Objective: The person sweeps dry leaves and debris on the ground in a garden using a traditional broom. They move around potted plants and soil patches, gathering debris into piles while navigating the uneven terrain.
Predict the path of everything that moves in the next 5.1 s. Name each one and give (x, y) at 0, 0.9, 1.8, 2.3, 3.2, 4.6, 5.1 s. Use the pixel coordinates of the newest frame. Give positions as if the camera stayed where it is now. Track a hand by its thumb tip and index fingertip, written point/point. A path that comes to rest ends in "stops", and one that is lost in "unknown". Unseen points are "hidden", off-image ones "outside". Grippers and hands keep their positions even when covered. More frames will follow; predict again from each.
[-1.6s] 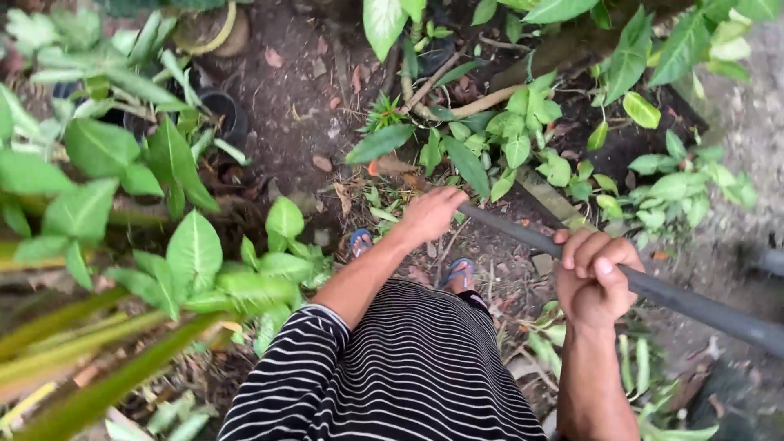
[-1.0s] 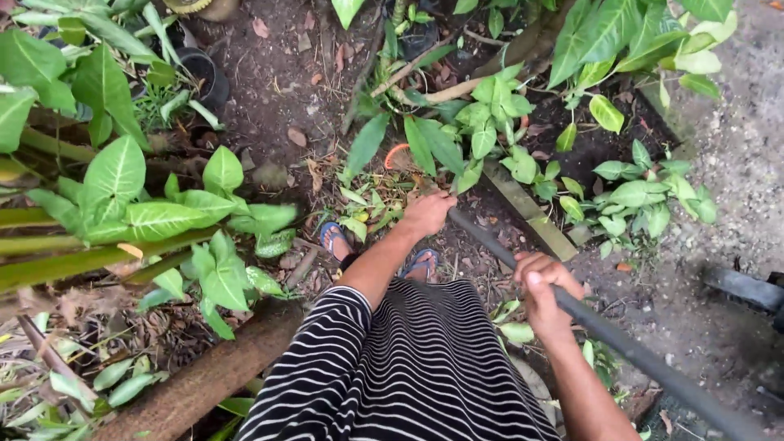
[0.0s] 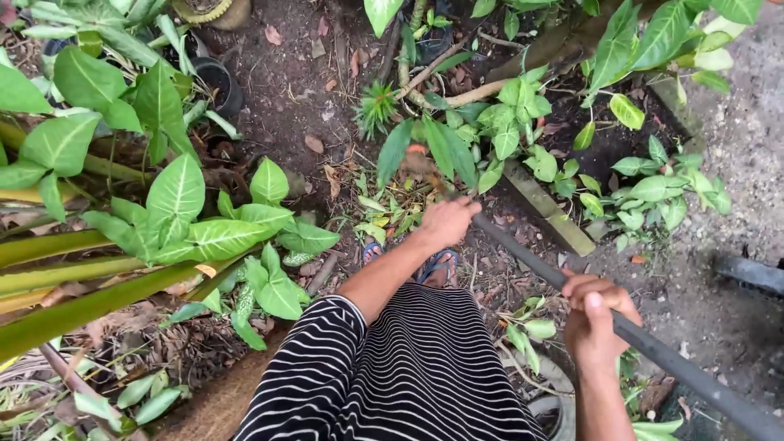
stick broom with long gray handle and orange band: (514, 247) (577, 276) (620, 277) (669, 290) (630, 295) (609, 328) (612, 341)
left hand: (451, 225)/(472, 223) (510, 234)/(531, 229) (556, 241)/(560, 232) (590, 269)/(590, 265) (571, 275)/(578, 267) (576, 309)/(573, 309) (580, 318)/(582, 316)
right hand: (585, 294)/(582, 308) (631, 322)/(625, 332) (687, 311)/(680, 323) outside (706, 350)/(686, 324) (667, 382)/(653, 357) (659, 389)/(649, 364)

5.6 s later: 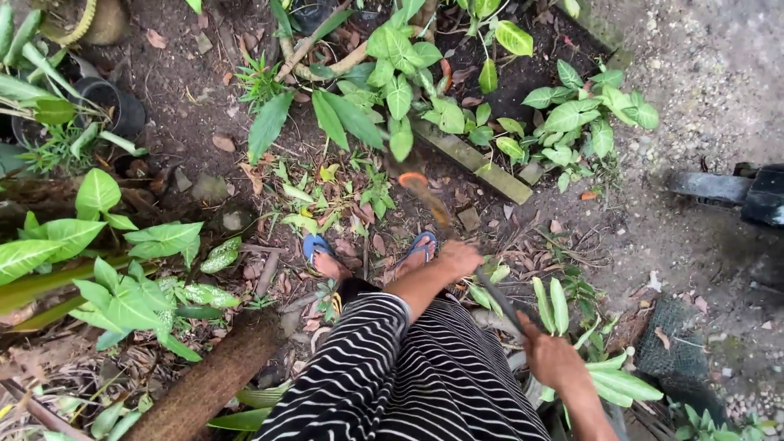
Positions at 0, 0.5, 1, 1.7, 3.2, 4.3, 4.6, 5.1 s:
stick broom with long gray handle and orange band: (492, 290) (515, 273) (503, 292) (501, 291) (485, 286) (379, 220) (398, 202) (409, 136)
left hand: (477, 282)/(474, 275) (485, 259)/(487, 257) (466, 277)/(461, 273) (467, 275)/(464, 277) (461, 277)/(462, 275) (356, 209)/(367, 202) (373, 188)/(370, 184) (379, 141)/(387, 131)
right hand: (527, 340)/(525, 314) (552, 325)/(549, 298) (549, 329)/(539, 304) (542, 329)/(536, 306) (531, 343)/(526, 314) (415, 265)/(413, 236) (422, 219)/(411, 201) (461, 156)/(444, 137)

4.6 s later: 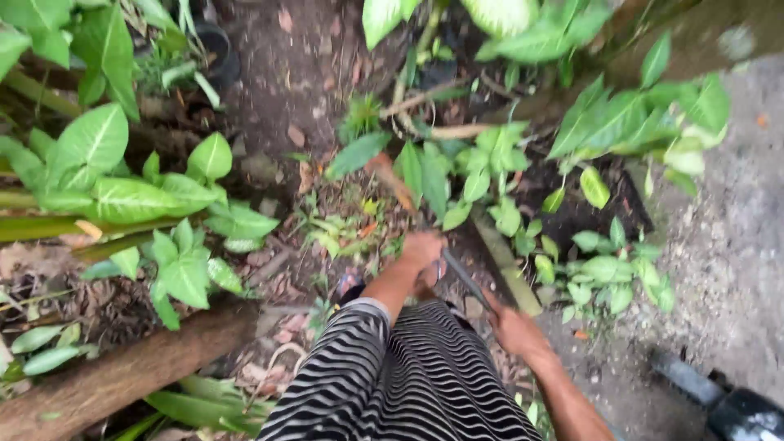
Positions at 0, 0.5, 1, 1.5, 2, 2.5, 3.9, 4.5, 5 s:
stick broom with long gray handle and orange band: (463, 274) (506, 230) (513, 262) (513, 266) (498, 288) (500, 257) (473, 114) (429, 118) (431, 109)
left hand: (439, 247)/(435, 240) (474, 217)/(482, 212) (477, 248)/(492, 245) (484, 254)/(494, 253) (466, 271)/(468, 273) (471, 246)/(473, 242) (433, 92)/(447, 81) (410, 109)/(414, 100) (417, 106)/(424, 97)
right hand: (491, 308)/(484, 285) (553, 276)/(542, 251) (558, 313)/(552, 284) (561, 320)/(554, 294) (548, 324)/(535, 304) (535, 297)/(535, 278) (528, 174)/(528, 142) (450, 154)/(458, 138) (441, 120)/(439, 111)

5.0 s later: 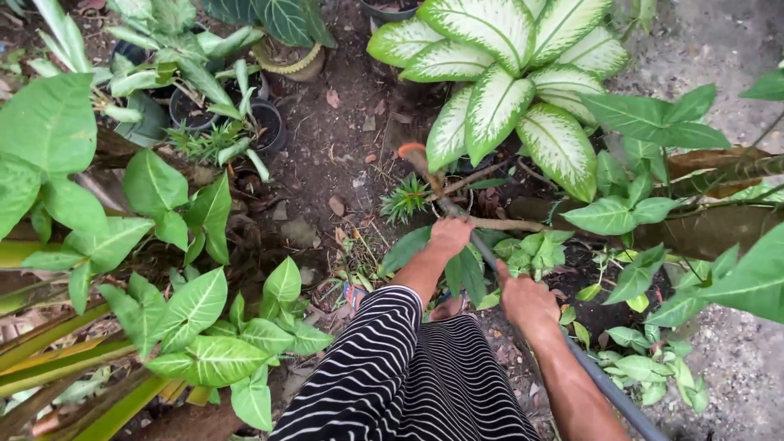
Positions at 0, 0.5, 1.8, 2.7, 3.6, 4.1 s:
stick broom with long gray handle and orange band: (488, 254) (507, 267) (475, 271) (482, 251) (481, 281) (479, 236)
left hand: (469, 236)/(475, 225) (487, 262)/(488, 254) (457, 266)/(454, 261) (458, 241)/(464, 228) (457, 267)/(459, 256) (444, 222)/(454, 206)
right hand: (506, 291)/(501, 273) (556, 310)/(543, 282) (519, 296)/(499, 275) (546, 328)/(543, 293) (550, 353)/(545, 324) (525, 294)/(516, 266)

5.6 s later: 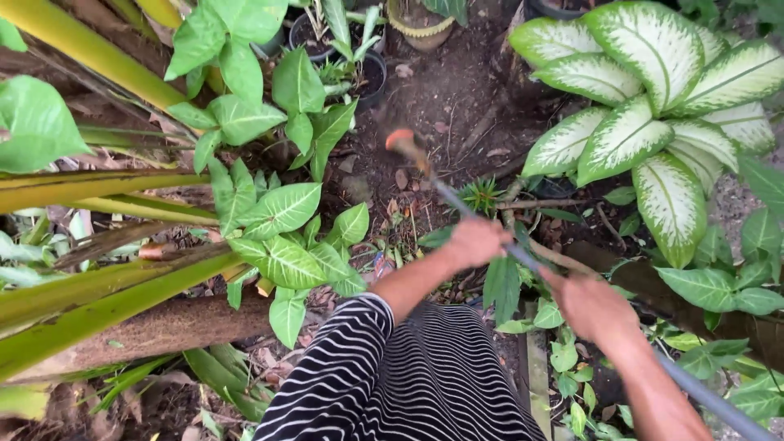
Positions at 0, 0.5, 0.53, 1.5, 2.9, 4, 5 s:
stick broom with long gray handle and orange band: (521, 255) (565, 243) (565, 238) (556, 296) (595, 269) (511, 262) (524, 282)
left hand: (502, 251)/(503, 241) (548, 240)/(555, 229) (539, 229)/(546, 217) (543, 298)/(547, 283) (586, 282)/(589, 269) (460, 231)/(464, 222) (484, 267)/(482, 260)
right hand: (562, 292)/(543, 268) (630, 323)/(604, 288) (614, 304)/(589, 271) (661, 369)/(601, 309) (674, 347)/(655, 301) (576, 324)/(550, 288) (627, 370)/(602, 331)

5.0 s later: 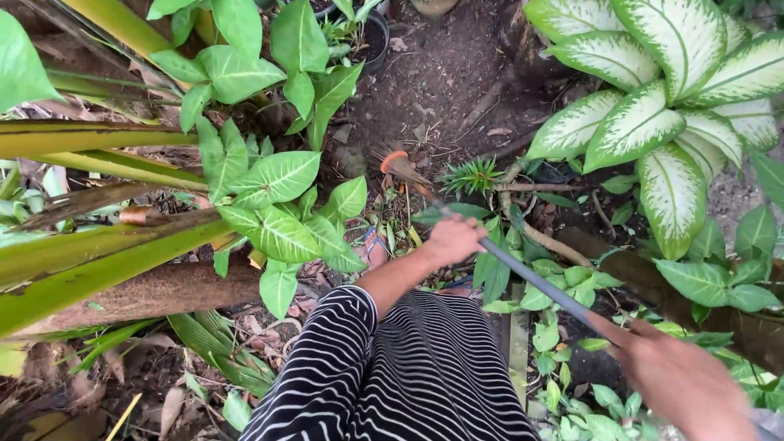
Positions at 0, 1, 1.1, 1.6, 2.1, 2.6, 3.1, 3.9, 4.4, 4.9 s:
stick broom with long gray handle and orange band: (521, 269) (541, 255) (541, 250) (535, 257) (615, 332) (558, 338) (524, 412) outside outside outside
left hand: (480, 252)/(479, 245) (504, 242)/(502, 232) (497, 229)/(498, 220) (481, 221)/(485, 219) (564, 302)/(556, 294) (501, 290)/(508, 288) (484, 374)/(487, 367) outside (491, 412)/(505, 410) outside
right hand: (618, 362)/(596, 322) (662, 346)/(641, 301) (668, 344)/(644, 297) (605, 322)/(577, 292) outside/(725, 402) (648, 436)/(617, 388) outside outside outside outside

